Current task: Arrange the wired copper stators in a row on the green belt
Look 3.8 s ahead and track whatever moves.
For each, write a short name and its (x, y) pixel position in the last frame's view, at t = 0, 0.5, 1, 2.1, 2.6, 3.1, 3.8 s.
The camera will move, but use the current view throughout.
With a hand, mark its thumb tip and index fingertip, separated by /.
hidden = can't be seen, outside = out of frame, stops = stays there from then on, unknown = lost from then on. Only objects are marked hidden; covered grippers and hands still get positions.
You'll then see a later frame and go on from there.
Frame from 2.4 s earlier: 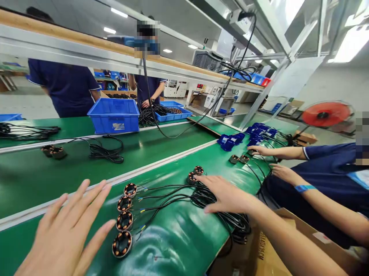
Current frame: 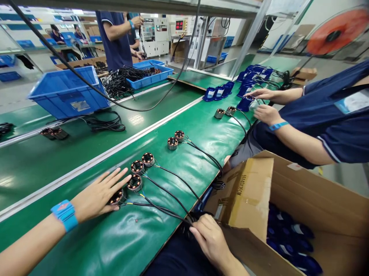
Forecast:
bunch of four wired copper stators: (134, 179) (135, 177) (166, 157) (200, 124) stops
copper stator with black cable: (49, 133) (49, 133) (49, 133) (49, 133) (74, 125) (86, 121) hidden
copper stator with black cable: (60, 134) (60, 134) (60, 134) (60, 134) (82, 127) (92, 124) hidden
left hand: (121, 206)/(130, 178) (126, 211)/(141, 174) (160, 182)/(171, 152) (134, 163)/(130, 151) unknown
right hand: (191, 227)/(191, 231) (191, 210)/(204, 197) (219, 174)/(222, 159) (134, 123)/(130, 113) (136, 120)/(136, 114) (143, 125)/(145, 120) unknown

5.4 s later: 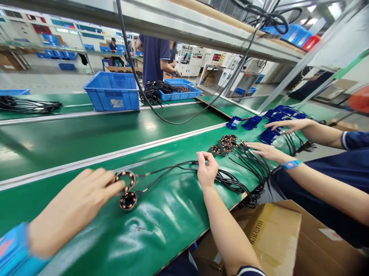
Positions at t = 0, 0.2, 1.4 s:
copper stator with black cable: (125, 181) (129, 200) (129, 200)
copper stator with black cable: (128, 201) (128, 203) (130, 219)
right hand: (201, 155)/(197, 154) (190, 170)/(186, 171) (141, 211)/(148, 213)

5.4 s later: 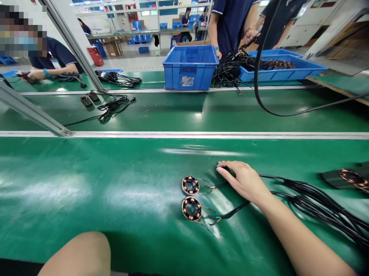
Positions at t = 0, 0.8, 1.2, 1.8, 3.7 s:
black cable bundle with two stators: (112, 107) (112, 107) (112, 107) (132, 91) hidden

